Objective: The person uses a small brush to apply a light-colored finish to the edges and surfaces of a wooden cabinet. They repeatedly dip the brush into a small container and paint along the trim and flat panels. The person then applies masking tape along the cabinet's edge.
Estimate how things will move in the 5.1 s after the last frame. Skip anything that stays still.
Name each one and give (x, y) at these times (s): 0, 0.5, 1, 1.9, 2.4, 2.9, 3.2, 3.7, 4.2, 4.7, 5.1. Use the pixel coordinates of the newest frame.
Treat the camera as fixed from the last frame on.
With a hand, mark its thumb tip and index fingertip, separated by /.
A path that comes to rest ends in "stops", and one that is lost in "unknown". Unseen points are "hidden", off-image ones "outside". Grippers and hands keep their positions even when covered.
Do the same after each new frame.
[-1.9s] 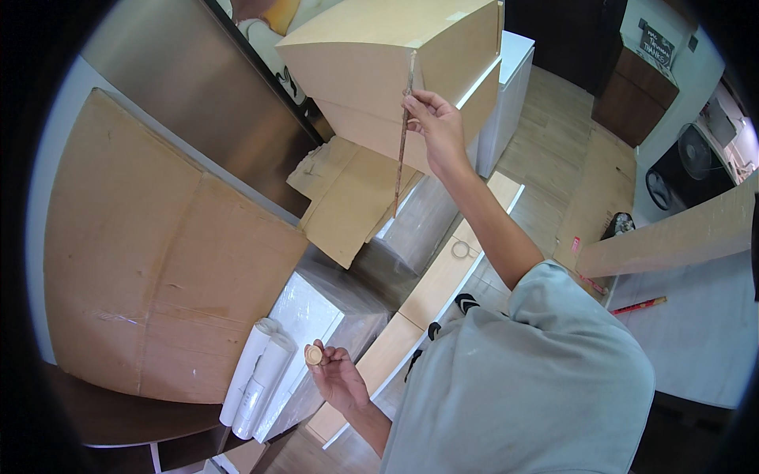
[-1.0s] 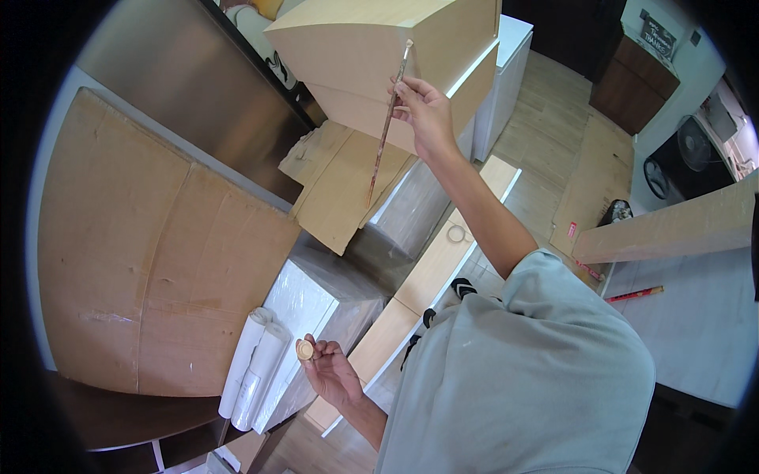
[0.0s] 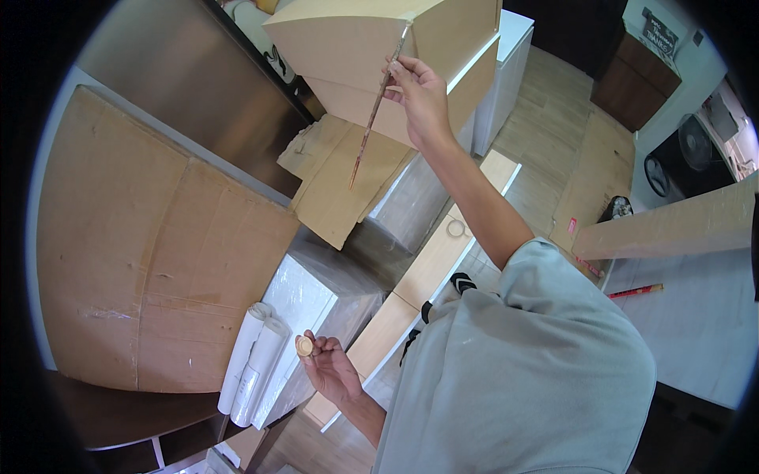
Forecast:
thin long-handled paintbrush: (377, 105) (378, 109) (382, 118) (391, 134) (400, 145) (390, 117) (391, 114) (389, 113) (386, 111) (388, 121) (390, 129)
right hand: (394, 64)/(388, 61) (396, 68)/(391, 66) (398, 81)/(395, 78) (404, 103)/(403, 99) (399, 110)/(402, 104) (384, 79)/(392, 77) (389, 74)/(396, 73) (388, 70)/(393, 68) (388, 63)/(394, 62) (393, 76)/(397, 76) (395, 88)/(400, 86)

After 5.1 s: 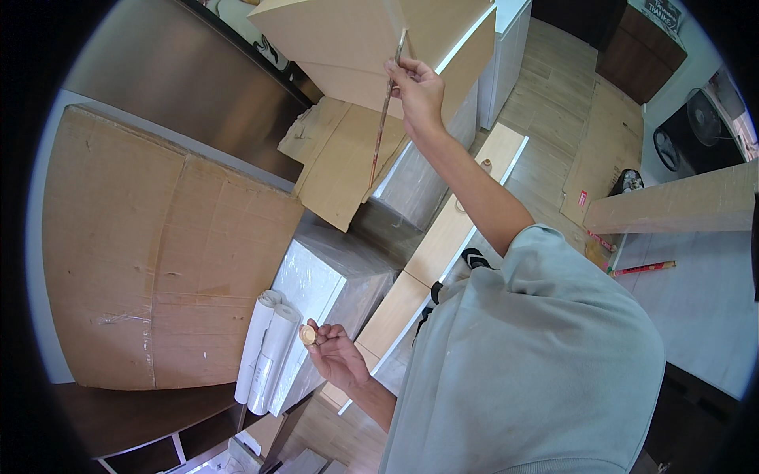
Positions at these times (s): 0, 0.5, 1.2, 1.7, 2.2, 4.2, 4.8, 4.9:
thin long-handled paintbrush: (385, 107) (389, 119) (396, 132) (412, 164) (448, 123) outside outside outside
small round cap of beige paint: (307, 334) (306, 338) (306, 337) (316, 326) (386, 248) (432, 218) (473, 216) (480, 213)
left hand: (309, 343)/(304, 325) (306, 347)/(303, 328) (307, 347)/(302, 328) (317, 337)/(312, 318) (379, 266)/(377, 240) (443, 233)/(419, 218) (489, 225)/(459, 214) (498, 221)/(467, 210)
right hand: (387, 64)/(393, 62) (392, 76)/(397, 76) (395, 93)/(399, 91) (406, 133)/(408, 131) (439, 151)/(413, 139) outside outside outside

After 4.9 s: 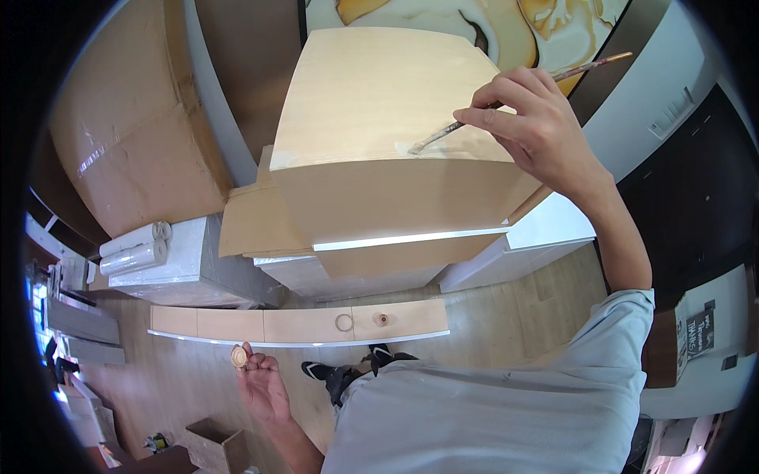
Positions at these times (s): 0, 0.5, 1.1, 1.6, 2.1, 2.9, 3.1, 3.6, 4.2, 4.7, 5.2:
thin long-handled paintbrush: (519, 96) (517, 81) (502, 81) (509, 87) (511, 79) (506, 81) (494, 82) (520, 90) (523, 90) (529, 92) hidden
small round cap of beige paint: (238, 357) (250, 363) (250, 359) (252, 355) stops
right hand: (494, 126)/(470, 116) (493, 117)/(466, 108) (475, 119)/(447, 112) (483, 123)/(459, 115) (491, 112)/(467, 103) (477, 121)/(453, 112) (477, 117)/(455, 108) (493, 122)/(474, 117) (499, 117)/(483, 112) (498, 120)/(482, 115) unknown

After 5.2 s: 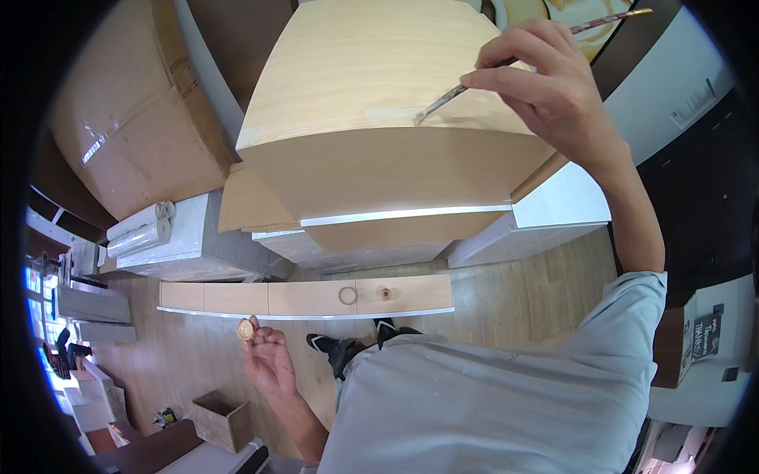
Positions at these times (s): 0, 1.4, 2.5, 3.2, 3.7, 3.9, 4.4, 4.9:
thin long-handled paintbrush: hidden (398, 319) (357, 299) (353, 315) (414, 298) (409, 291) (407, 287) (405, 294)
small round cap of beige paint: (245, 329) (223, 371) (260, 392) (263, 384) (261, 387) (262, 393) stops
roll of masking tape: (347, 295) (347, 295) (347, 295) (344, 313) (411, 286) (404, 279) (398, 275) (393, 285)
left hand: (243, 346)/(242, 320) (220, 386)/(218, 365) (254, 400)/(257, 386) (260, 386)/(263, 379) (258, 391)/(260, 381) (259, 396)/(260, 387) (255, 400)/(256, 389) (253, 400)/(255, 391)

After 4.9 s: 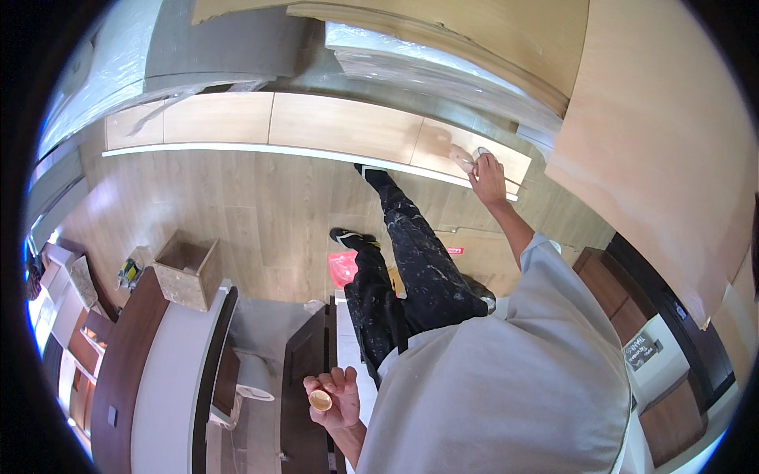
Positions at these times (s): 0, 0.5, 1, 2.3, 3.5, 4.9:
thin long-handled paintbrush: (489, 171) (483, 174) (335, 153) (54, 172) (96, 117) (83, 139)
small round cap of beige paint: (320, 399) (316, 439) (200, 430) (68, 355) (47, 209) (53, 185)
roll of masking tape: (482, 155) (485, 171) (320, 162) hidden (82, 121) (73, 148)
small beige paint bottle: (463, 159) (465, 175) (327, 172) (59, 183) (100, 120) (113, 116)
left hand: (316, 409)/(310, 386) (312, 448)/(304, 428) (205, 438)/(191, 421) (71, 362)/(65, 349) (46, 215)/(48, 205) (53, 189)/(53, 182)
right hand: (470, 176)/(478, 164) (475, 185)/(480, 176) (341, 166)/(336, 151) (58, 179)/(52, 175) (97, 122)/(95, 115) (80, 140)/(82, 135)

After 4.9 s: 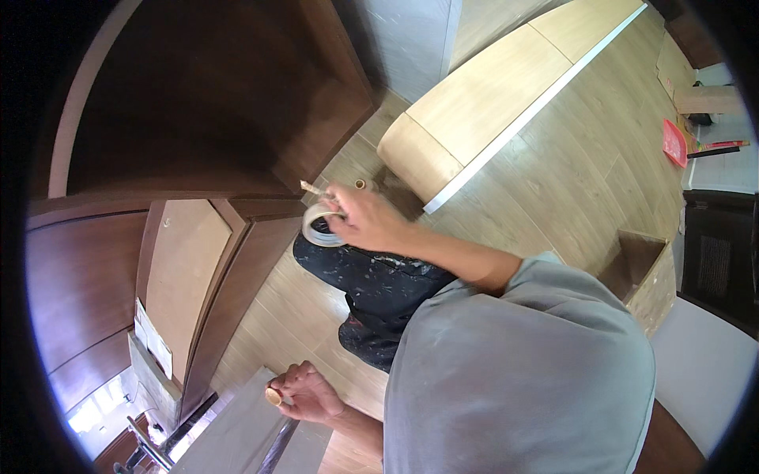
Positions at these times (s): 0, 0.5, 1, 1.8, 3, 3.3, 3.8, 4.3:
thin long-handled paintbrush: (344, 204) (520, 115) (523, 94) (518, 106) (508, 97) stops
small round cap of beige paint: (273, 396) (308, 330) (306, 324) (317, 351) (320, 342) (320, 342) (311, 345) (286, 330)
roll of masking tape: (324, 225) (494, 124) (496, 114) (490, 98) stops
left hand: (279, 403)/(270, 389) (308, 343)/(303, 318) (308, 336)/(300, 313) (319, 363)/(310, 343) (322, 353)/(313, 332) (321, 353)/(310, 324) (317, 360)/(304, 337) (292, 348)/(275, 322)
right hand: (332, 215)/(333, 196) (493, 109)/(505, 107) (498, 99)/(516, 93) (501, 111)/(495, 100) (498, 105)/(484, 86) (499, 103)/(486, 85) (499, 104)/(488, 83) (503, 101)/(492, 78)

